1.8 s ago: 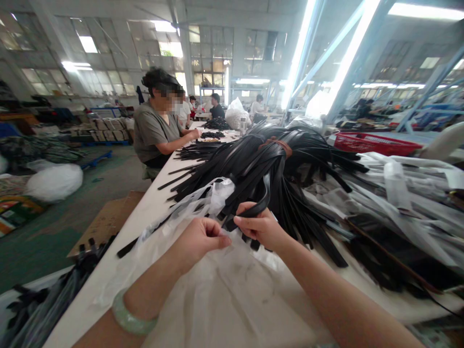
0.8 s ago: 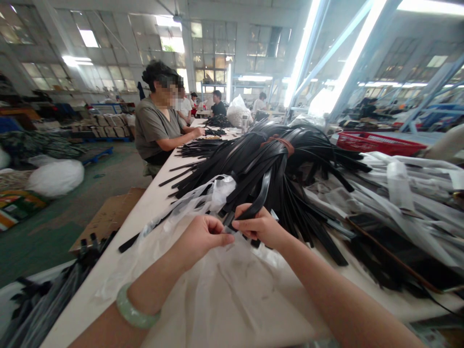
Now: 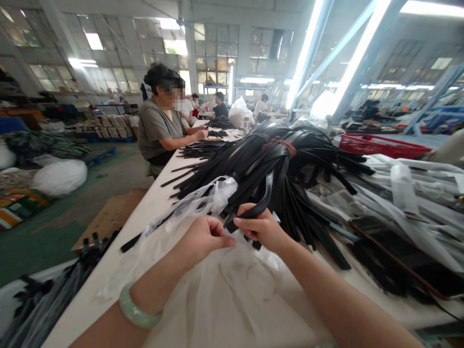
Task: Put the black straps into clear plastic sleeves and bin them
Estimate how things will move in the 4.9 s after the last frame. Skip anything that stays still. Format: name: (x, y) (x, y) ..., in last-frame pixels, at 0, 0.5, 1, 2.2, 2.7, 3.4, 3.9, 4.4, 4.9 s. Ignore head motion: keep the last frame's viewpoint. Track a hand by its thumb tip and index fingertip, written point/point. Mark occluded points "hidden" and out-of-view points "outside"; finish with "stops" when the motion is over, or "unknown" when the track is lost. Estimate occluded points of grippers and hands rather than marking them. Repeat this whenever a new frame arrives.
black strap: (269, 187) (269, 186) (269, 187) (269, 186) (269, 186) (262, 189) (245, 207) (227, 244) (216, 265)
left hand: (239, 242)/(223, 242) (238, 244)/(223, 243) (237, 242)/(221, 242) (237, 243)/(221, 241) (237, 239)/(221, 241) (238, 236)/(234, 246) (241, 228)/(235, 239) (240, 228)/(235, 242) (239, 229)/(235, 244)
right hand: (235, 220)/(244, 225) (234, 218)/(244, 223) (233, 220)/(243, 225) (233, 216)/(243, 223) (232, 219)/(243, 225) (240, 205)/(237, 216) (234, 209)/(228, 219) (226, 218)/(225, 232) (228, 216)/(224, 227)

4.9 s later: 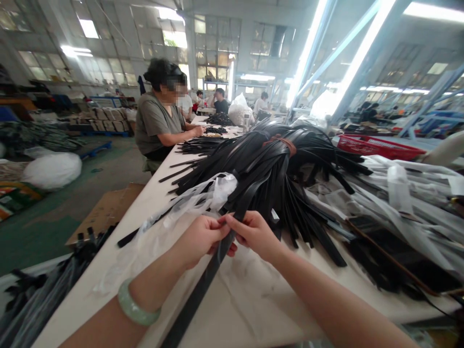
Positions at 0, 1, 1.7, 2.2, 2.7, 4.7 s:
black strap: (215, 261) (210, 281) (195, 302) hidden hidden hidden
clear plastic sleeve: (198, 293) (202, 299) (190, 318) hidden hidden hidden
black strap: hidden hidden hidden (225, 233) (229, 222) (243, 204)
right hand: (228, 213)/(223, 223) (243, 199)/(239, 207) (225, 218)/(234, 231) (232, 237)/(228, 236) (235, 215)/(235, 218) (248, 195)/(246, 204)

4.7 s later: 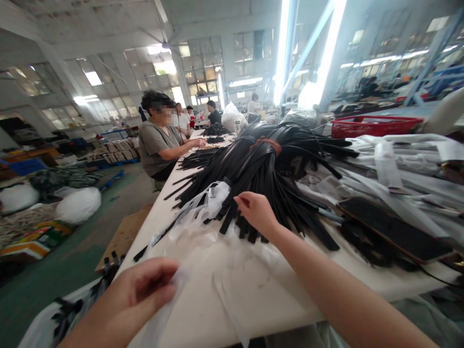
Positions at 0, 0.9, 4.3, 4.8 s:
clear plastic sleeve: (161, 314) (208, 265) hidden hidden
left hand: (177, 286)/(179, 272) (221, 218)/(224, 209) unknown
right hand: (236, 199)/(237, 207) (225, 200)/(220, 217) unknown

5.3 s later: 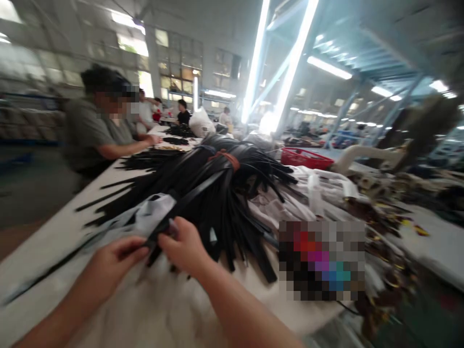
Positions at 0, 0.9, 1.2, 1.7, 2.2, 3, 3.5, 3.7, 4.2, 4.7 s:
black strap: (185, 200) (186, 214) (187, 210) (184, 212) (167, 239) (178, 242) (145, 293) (124, 310) outside outside
clear plastic sleeve: hidden (103, 345) (98, 339) (105, 345) outside outside outside outside outside outside
clear plastic sleeve: hidden (163, 328) (169, 323) (164, 335) outside outside outside outside outside outside
right hand: (158, 239)/(163, 238) (148, 240)/(149, 245) (156, 231)/(159, 242) (150, 242)/(158, 240) (143, 252)/(153, 252) (166, 226)/(168, 236) (161, 232)/(165, 237) (156, 234)/(158, 240) (168, 222)/(169, 231) (144, 249)/(163, 262)

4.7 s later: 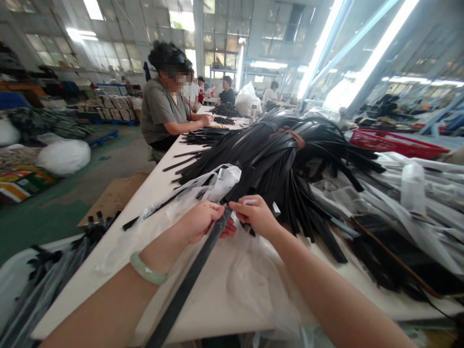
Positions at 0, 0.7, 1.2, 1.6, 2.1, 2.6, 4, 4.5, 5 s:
black strap: (194, 271) (195, 287) hidden (0, 315) hidden hidden hidden hidden hidden
clear plastic sleeve: (188, 281) (192, 293) hidden (0, 315) hidden hidden hidden hidden hidden
black strap: hidden hidden hidden (233, 209) (252, 171) (256, 169) (278, 165) (276, 162) (270, 165)
clear plastic sleeve: (250, 276) (249, 280) (255, 278) (260, 277) (240, 254) (211, 253) (214, 261) (212, 257) (212, 261)
left hand: (231, 211)/(234, 222) (231, 221)/(231, 235) unknown

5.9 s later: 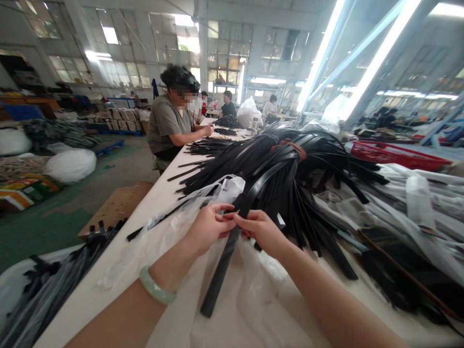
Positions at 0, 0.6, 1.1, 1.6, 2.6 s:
black strap: (246, 206) (245, 235) (232, 258) (216, 281) (195, 324)
clear plastic sleeve: (214, 290) (211, 293) (209, 302) (209, 304) (192, 331)
left hand: (244, 223)/(237, 209) (247, 233)/(240, 212) (248, 229)/(239, 210) (242, 224)/(234, 205) (247, 241)/(239, 250)
right hand: (239, 210)/(235, 216) (261, 190)/(255, 198) (262, 192)/(254, 198) (258, 196)/(261, 204) (245, 213)/(247, 222)

